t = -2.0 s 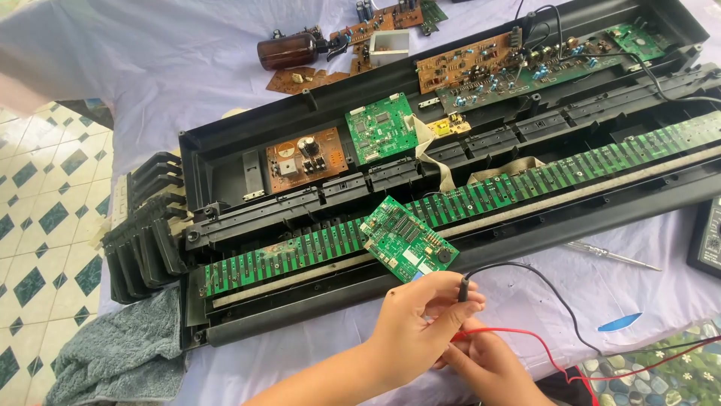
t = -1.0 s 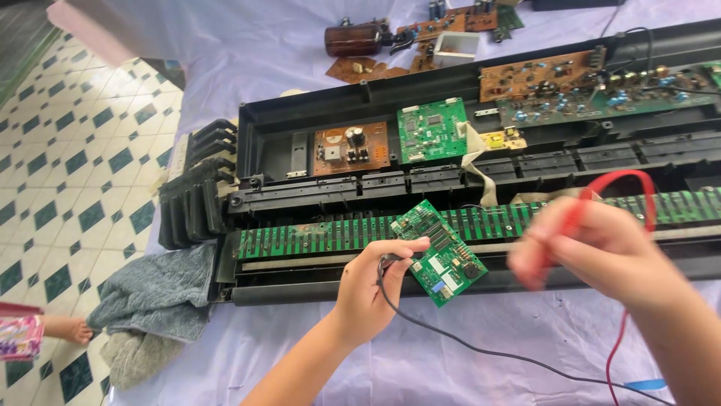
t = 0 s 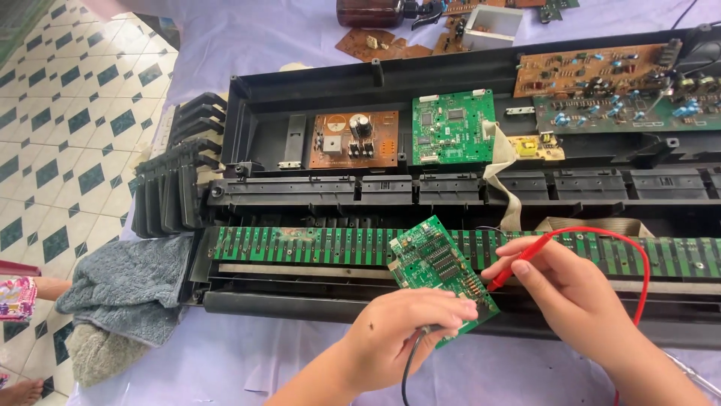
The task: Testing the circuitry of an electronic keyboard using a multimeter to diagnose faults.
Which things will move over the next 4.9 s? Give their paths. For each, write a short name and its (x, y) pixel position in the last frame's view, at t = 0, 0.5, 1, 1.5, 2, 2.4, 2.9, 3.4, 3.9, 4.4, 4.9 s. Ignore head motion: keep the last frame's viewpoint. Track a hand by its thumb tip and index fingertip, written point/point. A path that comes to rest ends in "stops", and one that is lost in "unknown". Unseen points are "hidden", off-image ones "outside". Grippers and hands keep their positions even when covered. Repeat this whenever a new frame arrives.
black multimeter probe: (435, 326) (432, 319) (435, 310) (434, 308) (435, 309) (433, 306) (419, 303) (437, 329) (427, 317) (424, 311) (423, 306)
red multimeter probe: (517, 263) (518, 267) (521, 272) (518, 276) (520, 296) (517, 305) (508, 314) (509, 315) (508, 320) (509, 313) (509, 311)
left hand: (450, 326)/(453, 325) (448, 315)/(453, 316) (443, 310)/(453, 306) (441, 310)/(451, 303) (444, 311)/(453, 304) (440, 307)/(448, 298) (423, 305)/(434, 294) (437, 321)/(448, 325) (439, 318)/(447, 310) (435, 314)/(439, 306) (434, 310)/(435, 302)
right hand: (517, 265)/(499, 258) (517, 267)/(496, 275) (524, 273)/(506, 265) (519, 277)/(502, 275) (515, 301)/(497, 290) (511, 308)/(495, 302) (497, 320)/(486, 308) (498, 321)/(486, 308) (499, 329)/(486, 317) (502, 321)/(489, 310) (500, 319)/(489, 304)

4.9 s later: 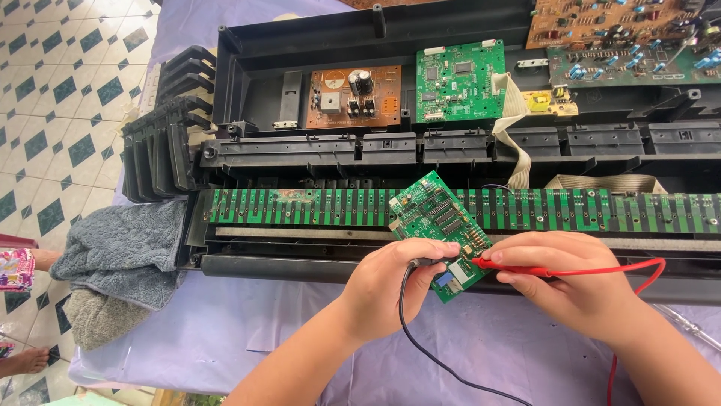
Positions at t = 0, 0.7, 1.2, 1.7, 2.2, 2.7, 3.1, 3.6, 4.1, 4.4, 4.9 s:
black multimeter probe: (426, 262) (429, 267) (428, 269) (429, 269) (427, 269) (428, 269) (428, 269) (432, 277) (430, 274) (429, 268) (427, 261)
red multimeter probe: (514, 267) (513, 265) (513, 270) (510, 275) (511, 270) (514, 261) (524, 250) (520, 253) stops
right hand: (504, 275)/(493, 261) (505, 273)/(491, 261) (502, 278)/(493, 265) (499, 285)/(490, 271) (508, 276)/(498, 265) (507, 270)/(496, 251) (518, 255)/(506, 243) (510, 259)/(498, 242) (506, 260)/(499, 251) (510, 255)/(497, 246) (514, 257)/(497, 243)

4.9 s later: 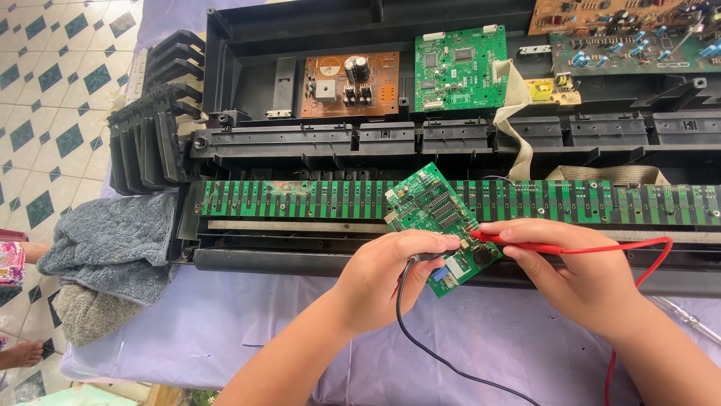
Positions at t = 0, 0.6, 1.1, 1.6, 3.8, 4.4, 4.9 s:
black multimeter probe: (427, 256) (426, 256) (428, 256) (428, 257) (427, 259) (437, 238) (459, 185)
red multimeter probe: (518, 244) (521, 242) (524, 243) (525, 236) hidden (530, 205) (546, 208)
left hand: (432, 258)/(442, 250) (433, 259)/(443, 247) (433, 260)/(442, 250) (436, 261)/(445, 248) (439, 261)/(446, 248) (445, 247)/(454, 239) (469, 193)/(481, 183)
right hand: (514, 251)/(498, 236) (516, 249)/(498, 232) (517, 248)/(498, 235) (525, 241)/(507, 221) unknown

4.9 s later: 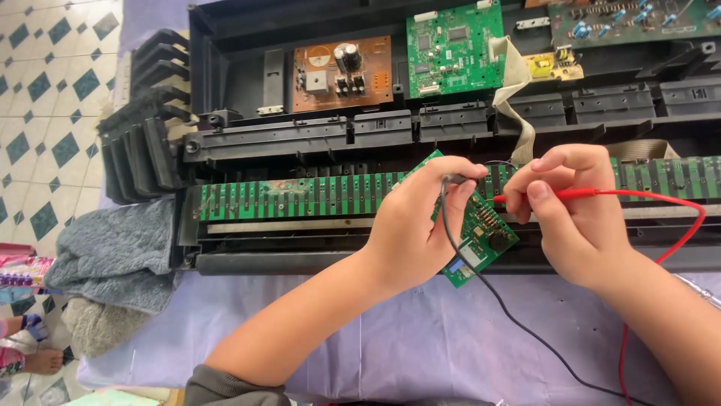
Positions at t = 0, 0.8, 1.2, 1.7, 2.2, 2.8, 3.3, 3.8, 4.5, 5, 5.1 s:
black multimeter probe: (457, 179) (475, 219) (469, 214) (468, 215) (467, 216) (468, 215) (466, 215) (463, 211) stops
red multimeter probe: (546, 195) (548, 205) (547, 206) (542, 212) (544, 208) (544, 206) (543, 207) (540, 211) (530, 225) (542, 227) (543, 219)
left hand: (468, 186)/(479, 176) (466, 214)/(490, 211) (471, 214)/(485, 208) (472, 215)/(486, 209) (471, 218)/(484, 209) (472, 216)/(485, 207) (469, 214)/(483, 206) (467, 213)/(478, 202) stops
right hand: (538, 186)/(544, 172) (532, 198)/(540, 179) (530, 202)/(540, 182) (525, 210)/(531, 189) (530, 202)/(537, 184) (531, 203)/(535, 184) (529, 204)/(531, 185) (528, 208)/(529, 191) (509, 221)/(498, 220) (523, 219)/(511, 219) (527, 214)/(518, 203)

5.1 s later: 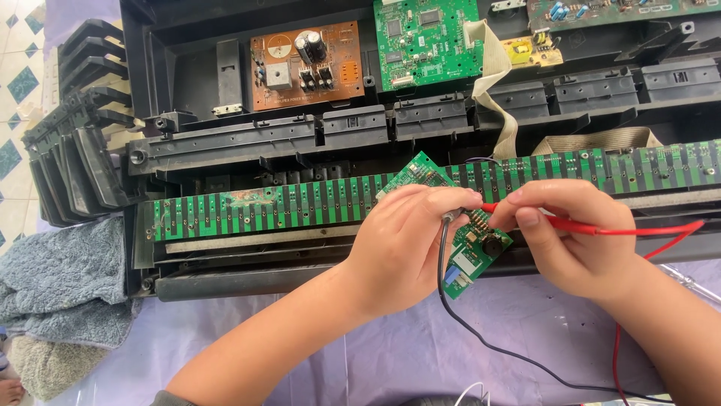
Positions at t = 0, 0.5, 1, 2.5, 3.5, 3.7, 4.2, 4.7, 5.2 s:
black multimeter probe: (453, 214) (453, 213) (448, 209) (461, 221) (470, 234) (459, 240) (461, 232) (464, 235) (467, 234)
red multimeter probe: (543, 219) (539, 212) (536, 211) (532, 228) (533, 238) (535, 241) (537, 239) (541, 243) (541, 237)
left hand: (458, 217)/(473, 204) (458, 217)/(474, 203) (454, 214)/(468, 200) (448, 216)/(476, 208) (452, 225)/(487, 223) (464, 239)/(482, 235) (457, 230)/(475, 233) (457, 232)/(481, 235) (459, 233)/(483, 234)
right hand: (525, 214)/(514, 202) (521, 206)/(512, 189) (524, 209)/(514, 189) (529, 230)/(497, 212) (529, 240)/(496, 233) (525, 243)/(494, 242) (528, 240)/(497, 238) (529, 245)/(496, 240) (534, 236)/(498, 234)

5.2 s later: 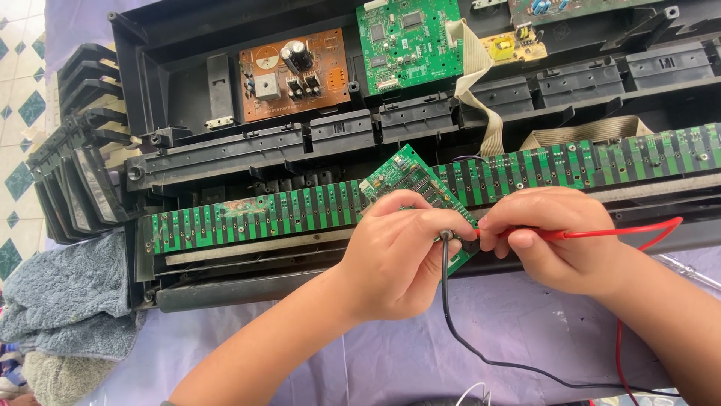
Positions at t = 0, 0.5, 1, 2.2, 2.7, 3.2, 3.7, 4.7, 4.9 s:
black multimeter probe: (449, 235) (450, 234) (446, 227) (449, 228) (453, 231) (460, 244) (462, 239) (463, 241) (465, 244)
red multimeter probe: (525, 233) (523, 229) (522, 226) (514, 255) (520, 252) (532, 242) (540, 231) (532, 230) (530, 233)
left hand: (442, 233)/(465, 234) (439, 232)/(465, 231) (439, 231)/(461, 226) (438, 228)/(465, 219) (443, 229)/(468, 219) (463, 249)/(476, 241) (459, 239)/(476, 233) stops
right hand: (516, 233)/(485, 232) (516, 232)/(479, 230) (514, 223)/(482, 235) (505, 266)/(482, 269) (512, 254)/(497, 275) (524, 233)/(504, 261) (548, 215)/(510, 238) (538, 220)/(500, 236) (534, 228)/(496, 237)

